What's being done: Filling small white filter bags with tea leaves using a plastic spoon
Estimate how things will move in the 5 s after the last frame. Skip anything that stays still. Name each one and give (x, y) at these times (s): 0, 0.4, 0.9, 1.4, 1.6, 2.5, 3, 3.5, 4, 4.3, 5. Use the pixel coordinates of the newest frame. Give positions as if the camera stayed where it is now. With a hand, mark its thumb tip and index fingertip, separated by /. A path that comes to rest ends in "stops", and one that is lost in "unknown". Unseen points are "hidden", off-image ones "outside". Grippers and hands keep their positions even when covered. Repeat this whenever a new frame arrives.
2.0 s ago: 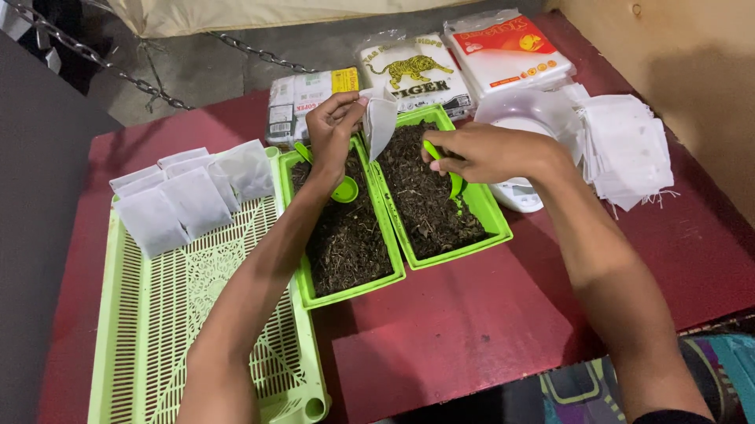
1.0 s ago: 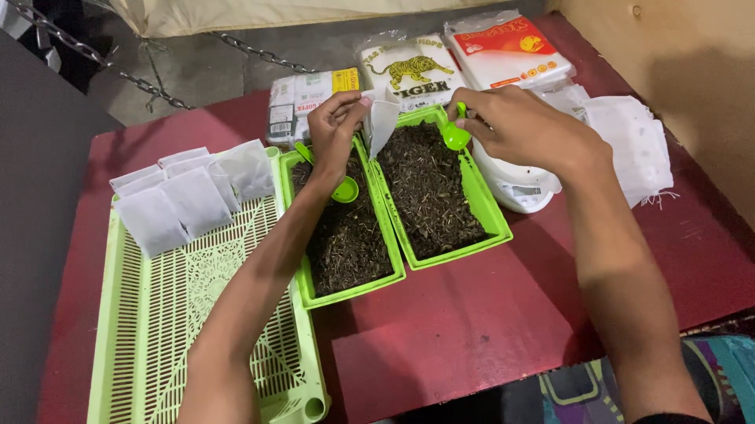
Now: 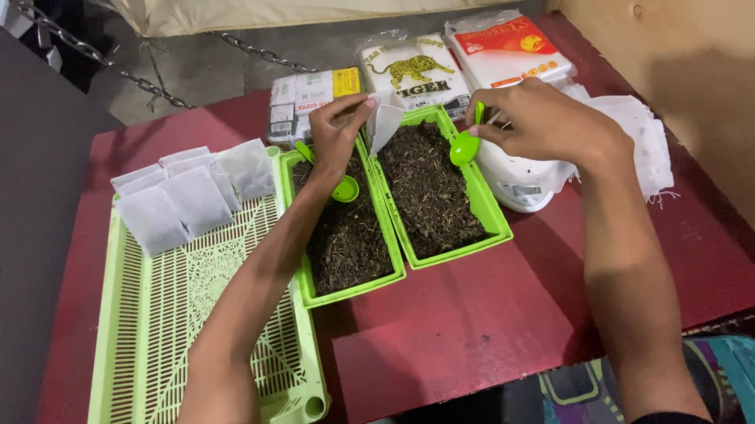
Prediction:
small white filter bag: (383, 122) (388, 121) (390, 121) (391, 121) (391, 121) (402, 129) (401, 132) (392, 126) (388, 128) (388, 129) (396, 100)
green plastic spoon: (470, 139) (458, 126) (450, 127) (445, 130) (445, 133) (451, 71) (435, 77) (447, 89) (427, 123) (427, 107) (427, 107)
left hand: (374, 104)/(371, 95) (378, 106)/(374, 97) (378, 106)/(375, 98) (380, 109)/(378, 99) (381, 109)/(378, 100) (386, 116)/(383, 105) (384, 114)/(384, 105) (375, 108)/(375, 98) (377, 108)/(384, 99) (380, 112)/(391, 103) (394, 123)/(397, 124)
right hand: (474, 133)/(469, 134) (462, 122)/(465, 119) (457, 122)/(458, 118) (452, 125)/(451, 120) (452, 125)/(451, 123) (469, 70)/(468, 58) (455, 85)/(451, 65) (458, 84)/(453, 75) (428, 122)/(410, 82) (405, 142)/(416, 145) (412, 111)/(418, 117)

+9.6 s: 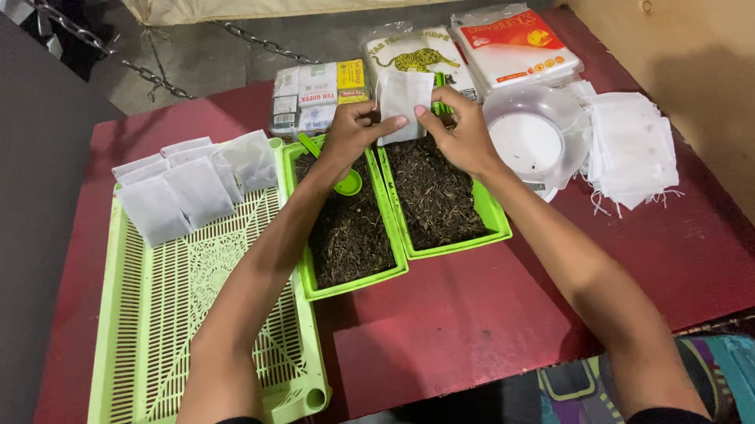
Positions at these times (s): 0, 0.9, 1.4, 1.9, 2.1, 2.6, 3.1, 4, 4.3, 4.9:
small white filter bag: (403, 104) (410, 113) (402, 112) (396, 108) (396, 106) (398, 109) (398, 113) stops
green plastic spoon: (440, 102) (440, 102) (440, 102) (422, 117) (419, 115) (415, 114) (419, 123) (442, 109) (448, 109) (464, 85)
left hand: (410, 121)/(403, 109) (390, 106)/(385, 85) (386, 103)/(386, 91) (384, 97)/(383, 86) (382, 93)/(382, 85) (383, 98)/(385, 89) (388, 102)/(385, 93) stops
right hand: (423, 107)/(420, 110) (424, 97)/(428, 95) (431, 102)/(436, 82) (425, 116)/(425, 108) (425, 112)/(427, 105) (417, 118)/(423, 115) (431, 116)/(460, 119) (451, 94)/(484, 100) (458, 87)/(485, 97) (483, 59)/(484, 60)

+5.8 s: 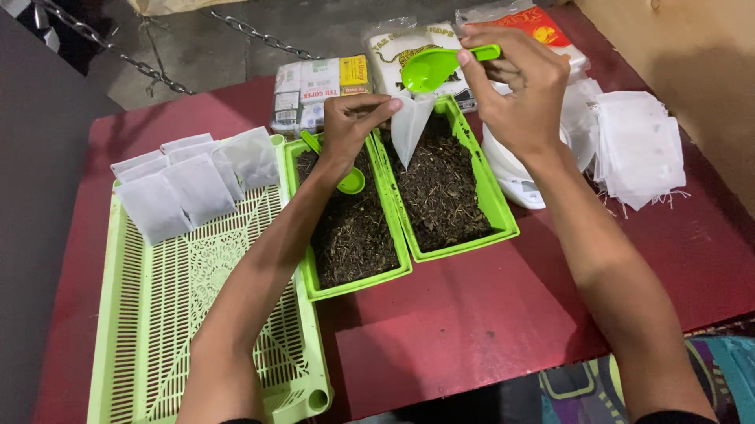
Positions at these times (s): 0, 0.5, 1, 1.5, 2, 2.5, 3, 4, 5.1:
small white filter bag: (409, 126) (403, 115) (398, 119) (400, 120) (404, 116) (407, 116) (414, 126) (407, 113) (427, 86)
green plastic spoon: (445, 64) (476, 65) (458, 108) (458, 115) (465, 108) (486, 59) (454, 66) (457, 102) (457, 102)
left hand: (397, 106)/(395, 96) (387, 98)/(388, 92) (385, 101)/(385, 91) (390, 103)/(387, 92) (392, 103)/(386, 94) (394, 103)/(391, 94) (400, 108)/(399, 99) (397, 94)/(404, 92) (422, 110)/(419, 105)
right hand: (464, 50)/(464, 42) (487, 37)/(502, 57) (459, 89)/(472, 86) (462, 91)/(472, 89) (475, 79)/(472, 71) (515, 31)/(509, 28) (476, 45)/(479, 45) (444, 114)/(447, 44) (433, 110)/(432, 102)

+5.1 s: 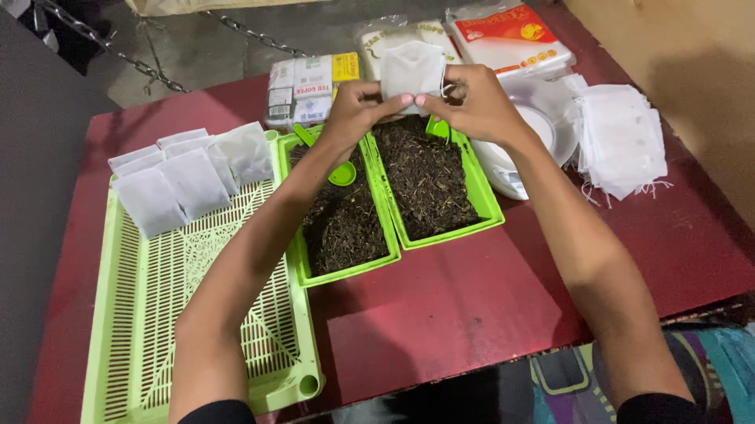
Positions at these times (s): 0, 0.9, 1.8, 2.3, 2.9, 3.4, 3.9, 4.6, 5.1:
small white filter bag: (412, 77) (478, 63) (533, 112) (532, 111) (521, 114) stops
left hand: (408, 101)/(406, 96) (468, 89)/(462, 93) (516, 112)/(507, 110) (512, 133)/(501, 134) (512, 113)/(505, 86) (516, 145)/(507, 111) (519, 162)/(503, 107) (513, 160)/(501, 110) (513, 94)/(512, 92)
right hand: (419, 101)/(417, 93) (469, 80)/(479, 85) (553, 106)/(560, 111) (548, 120)/(555, 123) (580, 101)/(583, 91) (567, 181)/(588, 120) (540, 191)/(571, 115) (539, 187)/(548, 111) (594, 134)/(564, 102)

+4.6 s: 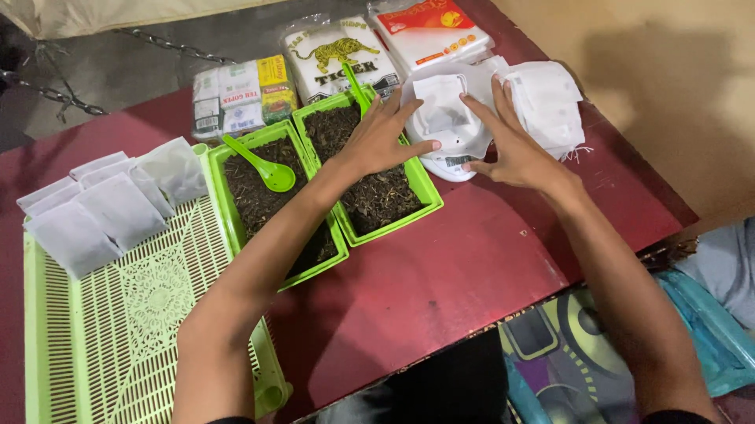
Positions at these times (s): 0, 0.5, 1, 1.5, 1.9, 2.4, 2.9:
small white filter bag: (441, 104) (441, 104) (442, 100) (444, 103) (445, 105) (460, 85) (461, 96)
left hand: (438, 147)/(422, 100) (430, 83)/(429, 82) (430, 108)/(415, 114) (431, 102)/(422, 73) (432, 102)/(434, 82) (448, 79)/(451, 56) (451, 106)/(443, 103)
right hand: (466, 169)/(462, 97) (506, 114)/(475, 86) (459, 100)/(461, 102) (467, 109)/(457, 106) (457, 116)/(453, 90) (467, 86)/(479, 96) (461, 100)/(462, 92)

